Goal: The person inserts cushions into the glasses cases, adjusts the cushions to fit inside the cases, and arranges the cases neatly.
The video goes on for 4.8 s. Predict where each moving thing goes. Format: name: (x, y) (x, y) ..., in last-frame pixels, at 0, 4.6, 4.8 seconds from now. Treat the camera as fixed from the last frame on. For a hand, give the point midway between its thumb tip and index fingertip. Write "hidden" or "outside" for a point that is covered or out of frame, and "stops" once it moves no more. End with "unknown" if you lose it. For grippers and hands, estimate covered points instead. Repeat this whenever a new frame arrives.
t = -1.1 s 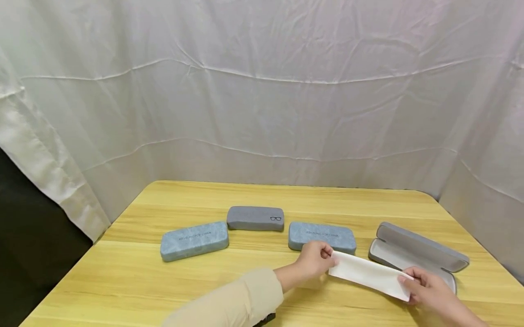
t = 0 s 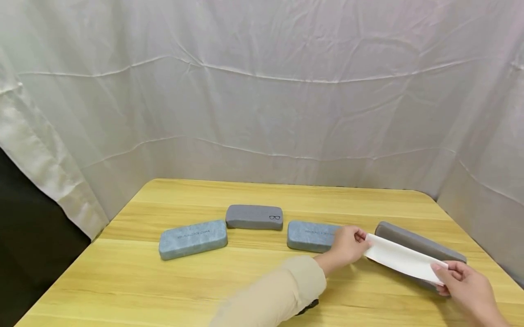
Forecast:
white folded cloth: (404, 260) (405, 279) (403, 280)
gray hinged glasses case: (418, 254) (410, 273) (407, 274)
left hand: (371, 244) (373, 262) (371, 263)
right hand: (436, 266) (444, 273) unknown

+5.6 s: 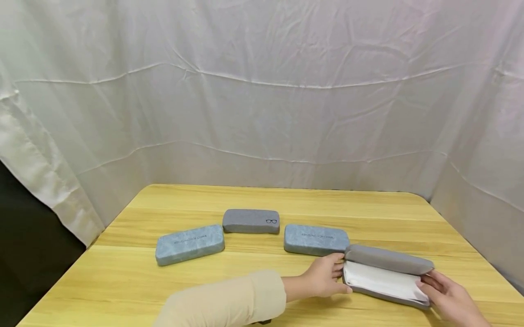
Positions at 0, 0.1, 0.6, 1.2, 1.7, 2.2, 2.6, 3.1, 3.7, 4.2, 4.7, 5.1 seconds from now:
white folded cloth: (384, 282) (382, 283) (371, 281) (359, 281) (347, 280) (332, 276) (322, 274) (315, 272) stops
gray hinged glasses case: (387, 275) (385, 275) (374, 274) (361, 274) (350, 272) (334, 270) (324, 268) (317, 265) (313, 264) stops
left hand: (351, 270) (348, 270) (337, 270) (325, 271) (314, 269) (299, 265) (290, 264) (284, 264) (280, 264) (282, 266) (282, 262) (282, 260)
right hand: (419, 273) (417, 272) (406, 272) (395, 272) (383, 270) (367, 266) (358, 264) (350, 261) (347, 259) (344, 252) (344, 250) (340, 245)

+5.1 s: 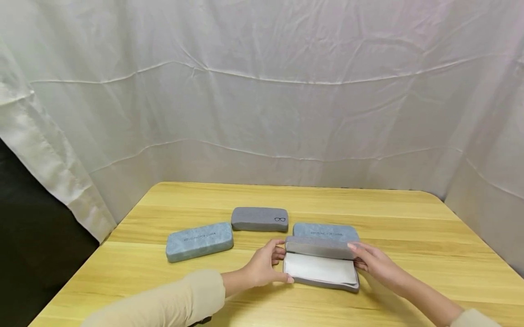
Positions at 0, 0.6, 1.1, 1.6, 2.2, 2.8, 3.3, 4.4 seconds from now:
right hand: (350, 244) (345, 244) (342, 244) (338, 245) (338, 251) (339, 259) (339, 255) (338, 262)

